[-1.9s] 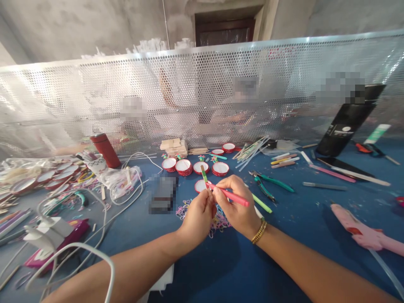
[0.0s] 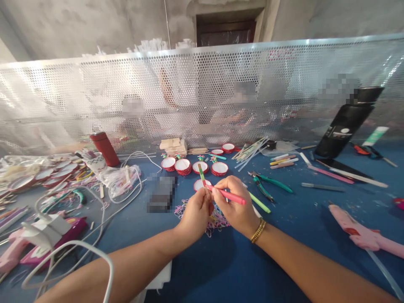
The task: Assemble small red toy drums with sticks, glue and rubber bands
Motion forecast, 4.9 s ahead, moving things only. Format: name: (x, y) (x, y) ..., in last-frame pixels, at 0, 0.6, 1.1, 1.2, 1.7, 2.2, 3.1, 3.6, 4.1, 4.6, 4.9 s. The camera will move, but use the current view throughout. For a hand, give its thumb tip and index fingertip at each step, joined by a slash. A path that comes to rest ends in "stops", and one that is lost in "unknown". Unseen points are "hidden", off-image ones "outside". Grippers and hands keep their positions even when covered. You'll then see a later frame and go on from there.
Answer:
right hand: (216, 189)/(218, 194) (216, 189)/(218, 194) (216, 190)/(217, 194) (215, 191)/(217, 196) (219, 187)/(221, 191) (218, 187)/(220, 192) (217, 188)/(219, 192) (220, 185)/(217, 185) (219, 188)/(220, 191) stops

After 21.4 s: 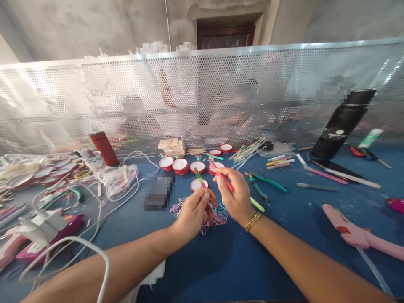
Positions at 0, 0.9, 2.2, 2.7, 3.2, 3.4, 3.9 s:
green and pink colored craft stick: (203, 185) (208, 187) (210, 188) (208, 185) (212, 189) (211, 189) (219, 199)
pink marker: (223, 177) (234, 151) (247, 186) (249, 189) stops
pink hot glue gun: (353, 232) (353, 232) (353, 232) (353, 232) (353, 229) (348, 228) (297, 188)
left hand: (212, 191)/(214, 201) (217, 198)/(215, 202) (218, 197)/(215, 202) (220, 194)/(213, 201) (222, 196)/(219, 200) (222, 197)/(220, 204) (229, 207)/(227, 217)
right hand: (220, 178)/(215, 172) (231, 154)/(232, 152) (247, 186)/(252, 191) (333, 193)/(323, 193) (396, 252)/(350, 219) (373, 242)/(347, 227) (272, 193)/(272, 188)

